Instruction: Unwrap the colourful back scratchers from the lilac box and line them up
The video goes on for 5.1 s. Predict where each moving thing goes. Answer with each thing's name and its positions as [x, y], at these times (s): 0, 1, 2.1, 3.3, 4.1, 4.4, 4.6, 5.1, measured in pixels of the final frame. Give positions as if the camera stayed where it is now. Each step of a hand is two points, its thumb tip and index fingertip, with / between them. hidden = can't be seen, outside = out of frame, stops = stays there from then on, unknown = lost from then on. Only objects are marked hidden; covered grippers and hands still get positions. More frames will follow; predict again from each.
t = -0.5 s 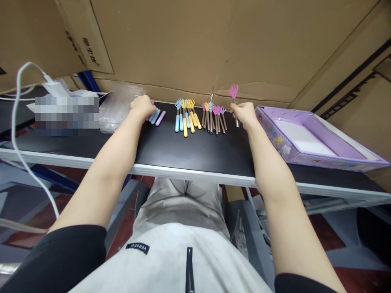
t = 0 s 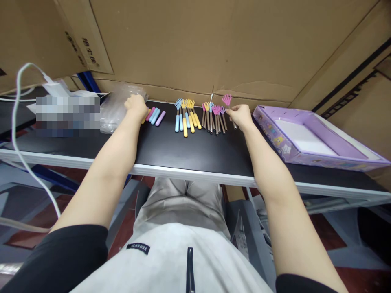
pink back scratcher with metal shaft: [230, 111] hidden [224, 117] stops
blue back scratcher with metal shaft: [178, 112] [178, 110] [180, 103] [218, 97] [227, 90] [228, 89] [298, 91] [237, 106]
blue handle grip: [177, 124] [177, 126] [177, 119] [198, 113] [203, 102] [204, 101] [166, 93] hidden
left hand: [149, 111]/[140, 102] [178, 119]/[176, 116] [181, 115]/[177, 115] [200, 115]/[196, 116] [204, 103]/[198, 109] [207, 102]/[200, 109] [174, 93]/[171, 99] [173, 117]/[166, 102]
right hand: [227, 111]/[227, 116] [218, 112]/[218, 110] [220, 121]/[224, 121] [199, 98]/[204, 109] [207, 86]/[213, 100] [212, 81]/[216, 95] [293, 86]/[287, 90] [230, 98]/[234, 104]

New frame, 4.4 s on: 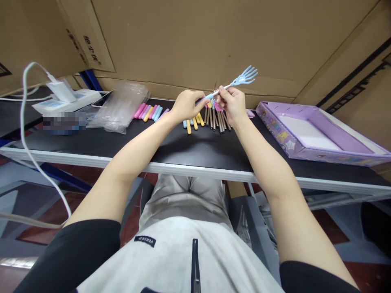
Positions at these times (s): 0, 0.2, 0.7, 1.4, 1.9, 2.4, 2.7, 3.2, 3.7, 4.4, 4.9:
blue back scratcher with metal shaft: [233, 84] [304, 84] [241, 101] [218, 107] stops
blue handle grip: [208, 97] [170, 90] hidden hidden hidden [144, 110] stops
yellow back scratcher with metal shaft: [187, 111] [187, 111] [187, 111] [187, 111] [187, 111] [187, 111] [187, 111] [187, 110] [189, 109] [186, 103] [187, 101]
yellow handle grip: [189, 128] [189, 128] [189, 128] [189, 128] [189, 128] [189, 128] [189, 128] [190, 126] [184, 123] [182, 121] [181, 121]
left hand: [210, 98]/[203, 105] [177, 90]/[174, 96] [176, 115]/[169, 99] [165, 102]/[161, 98] [168, 104]/[164, 103] [185, 114]/[181, 114] [191, 118]/[186, 119] [192, 118]/[185, 120] [188, 115]/[184, 118] [184, 112]/[182, 115] [184, 112]/[182, 113]
right hand: [215, 77]/[220, 91] [298, 80]/[292, 84] [234, 93]/[237, 100] [216, 107]/[216, 107] [221, 108]/[221, 107] [223, 110]/[221, 111] [222, 110]/[220, 112] [222, 111]/[219, 113] [221, 111]/[219, 114] [199, 121]/[197, 123] [199, 124]/[195, 122]

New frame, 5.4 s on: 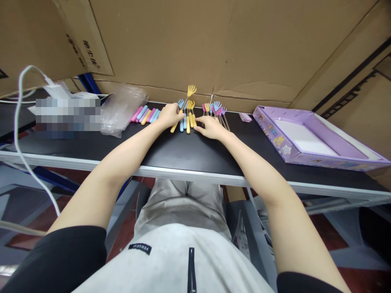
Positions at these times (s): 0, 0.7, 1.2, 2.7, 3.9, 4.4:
yellow back scratcher with metal shaft: [186, 100] [225, 94] [230, 88] [232, 101] hidden [198, 112]
yellow handle grip: [175, 125] [198, 109] [204, 105] hidden [146, 115] [146, 115]
left hand: [180, 114]/[179, 114] [198, 113]/[197, 112] [203, 108]/[200, 109] [160, 108]/[146, 103] [181, 117]/[180, 120] [181, 121]/[178, 122]
right hand: [195, 127]/[193, 121] [202, 90]/[206, 106] [207, 85]/[214, 100] [223, 106]/[229, 106] unknown

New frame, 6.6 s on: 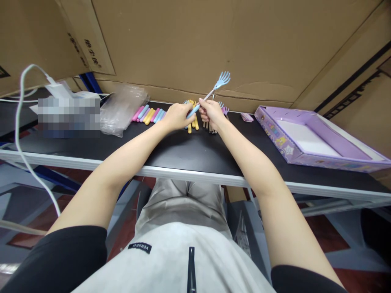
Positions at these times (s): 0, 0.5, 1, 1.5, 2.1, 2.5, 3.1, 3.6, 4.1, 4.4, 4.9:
blue back scratcher with metal shaft: [213, 91] [219, 84] [260, 94] [219, 108] [215, 114] stops
blue handle grip: [193, 112] [201, 102] [172, 110] [166, 111] [166, 118] stops
blue back scratcher with metal shaft: [185, 111] [185, 111] [185, 111] [185, 111] [185, 111] [185, 111] [185, 111] [185, 110] [186, 109] [185, 108] [216, 95]
blue handle grip: [186, 121] [186, 121] [186, 121] [186, 121] [186, 121] [186, 121] [186, 121] [185, 119] [186, 117] [186, 117] [201, 111]
left hand: [192, 115]/[190, 115] [200, 107]/[195, 113] [173, 111]/[169, 114] [168, 113]/[164, 113] [169, 115]/[163, 113] [170, 115]/[165, 112] [188, 121]/[184, 123] [190, 122]/[182, 124] [190, 123]/[184, 123] [188, 118]/[184, 122] [196, 117]/[194, 116]
right hand: [193, 93]/[201, 104] [202, 82]/[208, 95] [253, 99]/[251, 103] [216, 108]/[216, 114] [215, 112]/[217, 114] [219, 110]/[220, 113] [214, 114]/[217, 115] [209, 122]/[215, 120] [209, 119]/[214, 118] [207, 119]/[214, 118] [202, 92]/[207, 105]

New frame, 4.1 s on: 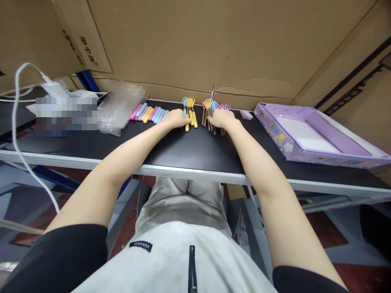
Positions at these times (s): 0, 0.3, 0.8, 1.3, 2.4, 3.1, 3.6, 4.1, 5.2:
blue back scratcher with metal shaft: [185, 107] [184, 107] [215, 93] [212, 92] [219, 88] [240, 98] [223, 109] [220, 109] [218, 118]
blue handle grip: [185, 116] [184, 115] [200, 109] [197, 110] [204, 104] [162, 103] [146, 103] hidden [144, 111]
left hand: [189, 121]/[183, 121] [187, 117]/[182, 120] [195, 115]/[193, 114] [195, 114]/[192, 112] [203, 108]/[198, 115] [164, 104]/[160, 108] [156, 107]/[139, 103] [155, 102]/[146, 100] [185, 121]/[181, 123]
right hand: [208, 117]/[213, 116] [207, 117]/[213, 116] [200, 90]/[206, 102] [195, 92]/[201, 103] [204, 85]/[209, 96] [238, 86]/[234, 98] [220, 103]/[217, 107] [219, 105]/[217, 106] unknown

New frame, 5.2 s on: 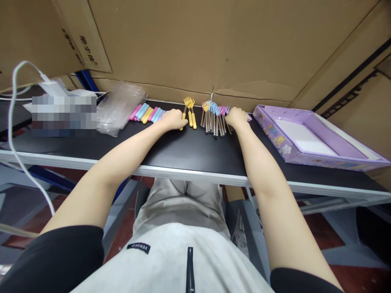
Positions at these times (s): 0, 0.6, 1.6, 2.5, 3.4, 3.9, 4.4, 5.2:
yellow back scratcher with metal shaft: [186, 108] [198, 94] [220, 86] [222, 89] [223, 94] [224, 95] [226, 94] [258, 92]
yellow handle grip: [183, 121] [187, 112] [199, 107] [203, 108] [205, 109] [206, 109] [207, 108] [203, 111]
left hand: [184, 122]/[181, 123] [186, 117]/[184, 118] [199, 111]/[191, 118] [201, 113]/[192, 120] [202, 115]/[196, 118] [203, 115]/[196, 117] [203, 115]/[197, 118] [197, 114]/[192, 118]

